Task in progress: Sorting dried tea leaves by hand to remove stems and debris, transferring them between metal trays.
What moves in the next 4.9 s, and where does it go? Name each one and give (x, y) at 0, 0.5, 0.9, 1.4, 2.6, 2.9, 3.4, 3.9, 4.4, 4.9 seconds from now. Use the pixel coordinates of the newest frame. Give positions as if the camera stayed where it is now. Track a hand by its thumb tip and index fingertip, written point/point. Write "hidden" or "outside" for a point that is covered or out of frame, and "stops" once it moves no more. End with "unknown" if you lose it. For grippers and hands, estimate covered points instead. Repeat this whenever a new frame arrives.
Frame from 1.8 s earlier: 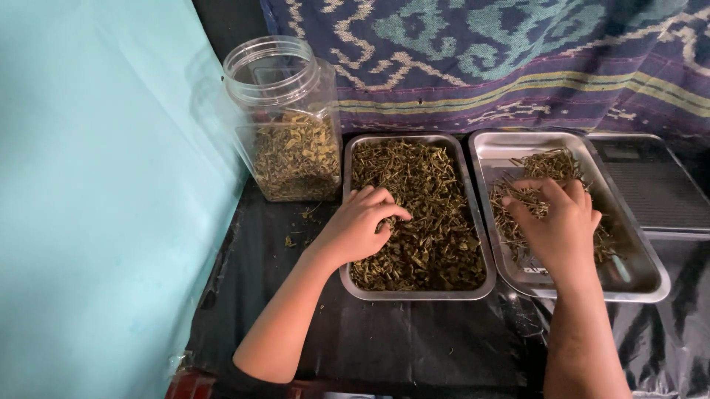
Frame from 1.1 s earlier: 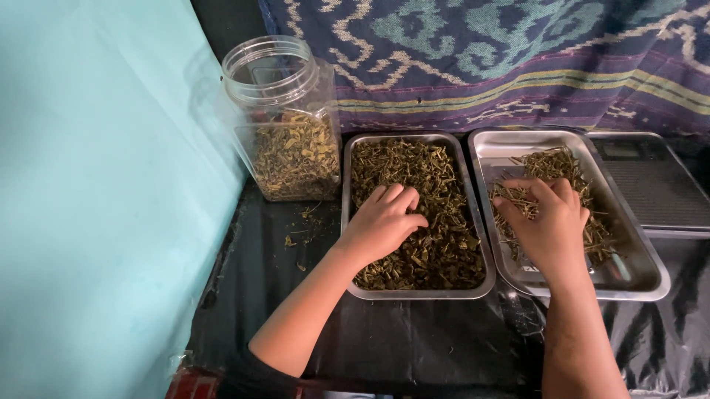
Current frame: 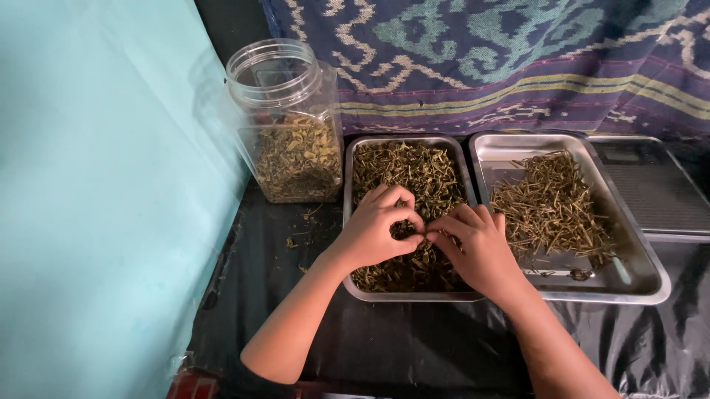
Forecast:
thin dried tea stem: (426, 233) (434, 225) (467, 211) hidden hidden hidden hidden hidden hidden hidden
left hand: (418, 237)/(415, 232) (407, 228)/(422, 213) (405, 223)/(421, 209) (419, 234)/(433, 220) (394, 226)/(395, 243) (389, 216)/(399, 232) (388, 218)/(406, 221) (395, 197)/(401, 180) (444, 209)/(447, 205) (399, 218)/(405, 228)
right hand: (430, 232)/(433, 229) (446, 217)/(441, 218) (478, 207)/(466, 210) (538, 205)/(562, 201) (435, 236)/(437, 227) (422, 230)/(423, 221) (438, 215)/(434, 213) (511, 200)/(515, 177) (502, 207)/(506, 194) (499, 204)/(501, 193)

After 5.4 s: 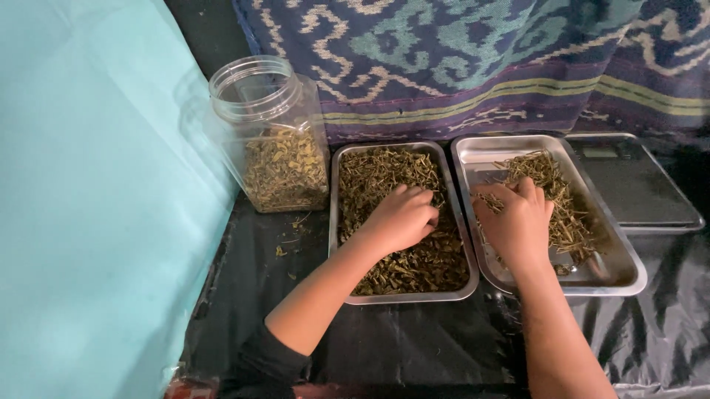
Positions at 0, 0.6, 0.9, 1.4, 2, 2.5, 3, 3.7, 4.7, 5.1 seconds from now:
left hand: (428, 229)/(429, 227) (409, 191)/(399, 195) (403, 234)/(408, 222) (398, 203)/(402, 187) (398, 217)/(401, 219) (391, 219)/(401, 221) (391, 229)/(393, 229) (418, 224)/(406, 221) (401, 227)/(394, 232) (411, 229)/(404, 229)
right hand: (477, 203)/(478, 194) (477, 201)/(476, 196) (467, 206)/(466, 199) (467, 207)/(467, 198) (465, 208)/(463, 198) (464, 207)/(463, 199) (465, 207)/(463, 197) (423, 221)/(423, 215) (453, 210)/(456, 205) (419, 226)/(421, 226)

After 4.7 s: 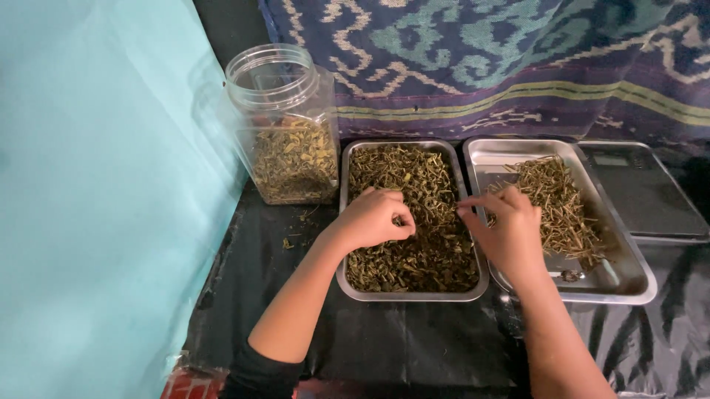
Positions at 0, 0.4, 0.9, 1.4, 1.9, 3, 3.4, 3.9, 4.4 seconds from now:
dried tea leaf sprig: hidden hidden hidden hidden (428, 233) (437, 222) (433, 226) (431, 224) (438, 217)
left hand: (411, 227)/(403, 232) (422, 230)/(414, 230) (408, 235)/(414, 229) (414, 225)/(409, 225) (416, 219)/(407, 223) (436, 228)/(436, 221) (433, 225)/(431, 219) (427, 222)/(424, 216) (437, 221)/(434, 219)
right hand: (464, 213)/(467, 207) (429, 227)/(431, 227) (527, 200)/(530, 188) (449, 241)/(448, 232) (436, 238)/(443, 235) (437, 226)/(444, 226) (434, 239)/(442, 238) (438, 234)/(444, 229) (431, 232)/(439, 209)

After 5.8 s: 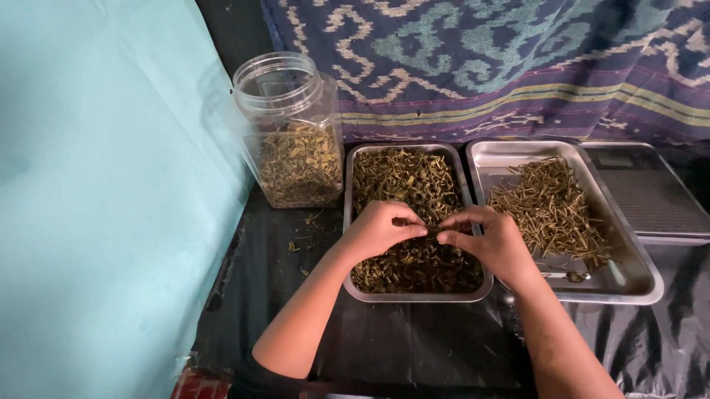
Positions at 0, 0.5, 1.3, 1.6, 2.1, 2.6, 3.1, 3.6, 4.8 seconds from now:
dried tea leaf sprig: (433, 229) (443, 221) (445, 212) (440, 211) (406, 174) (367, 111) hidden hidden hidden
left hand: (427, 230)/(424, 229) (443, 229)/(440, 219) (445, 230)/(441, 215) (436, 227)/(437, 211) (414, 182)/(415, 168) (367, 112)/(371, 111) (430, 153)/(437, 138) (420, 223)/(429, 220) (416, 225)/(423, 212)
right hand: (435, 236)/(442, 222) (441, 231)/(448, 217) (443, 219)/(450, 213) (444, 217)/(447, 215) (496, 270)/(491, 263) (508, 280)/(504, 270) (491, 250)/(487, 242) (452, 232)/(455, 224) (506, 211)/(516, 201)

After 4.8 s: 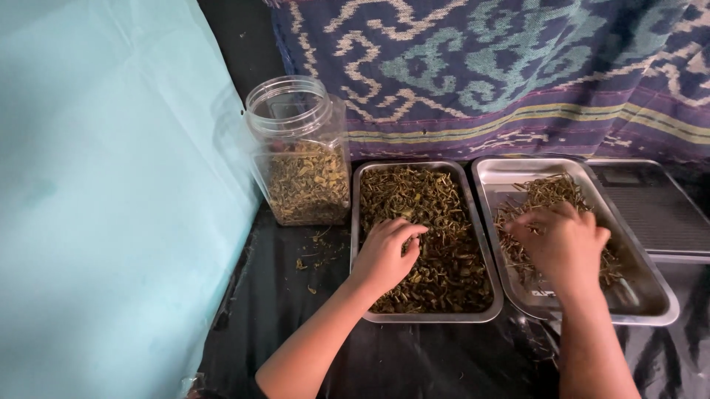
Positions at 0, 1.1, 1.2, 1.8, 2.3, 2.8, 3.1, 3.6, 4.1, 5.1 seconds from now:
thin dried tea stem: hidden hidden hidden hidden hidden hidden (441, 243) (436, 240) (449, 227) hidden
left hand: (417, 243)/(425, 230) (416, 248)/(428, 242) (413, 254)/(429, 251) (413, 249)/(430, 255) (420, 254)/(414, 256) (415, 257)/(412, 257) (423, 251)/(419, 252) (426, 238)/(424, 240) (434, 242)/(427, 239) (417, 253)/(422, 260)
right hand: (507, 229)/(516, 219) (452, 240)/(457, 235) (456, 234)/(460, 231) (458, 228)/(459, 226) (456, 228)/(457, 226) (452, 243)/(452, 242) (446, 238)/(447, 236) (446, 241)/(441, 238) (450, 233)/(452, 226) (450, 263)/(450, 256)

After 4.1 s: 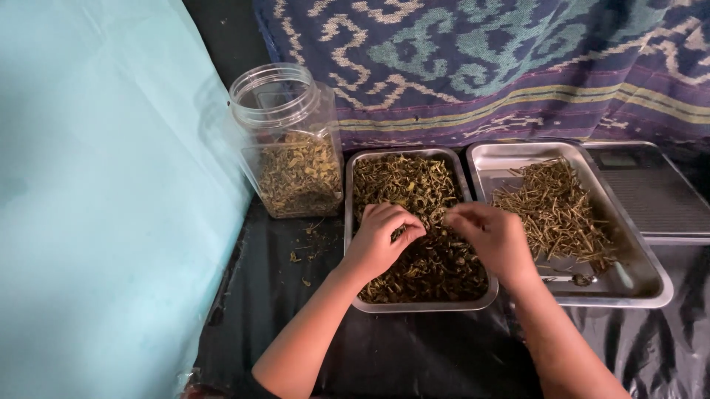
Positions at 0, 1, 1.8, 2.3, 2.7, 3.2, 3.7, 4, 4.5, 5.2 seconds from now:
left hand: (428, 230)/(421, 228) (412, 242)/(417, 249) (414, 237)/(423, 237) (420, 237)/(422, 236) (418, 236)/(422, 235) (419, 236)/(421, 236) (416, 238)/(425, 235) (416, 240)/(424, 235) (418, 237)/(422, 236) (409, 227)/(421, 226)
right hand: (444, 221)/(446, 214) (445, 251)/(445, 244) (450, 226)/(458, 228) (457, 228)/(473, 231) (473, 235)/(474, 227) (442, 252)/(448, 247) (515, 227)/(513, 223) (511, 232)/(507, 228) (476, 244)/(466, 234) (454, 237)/(449, 228)

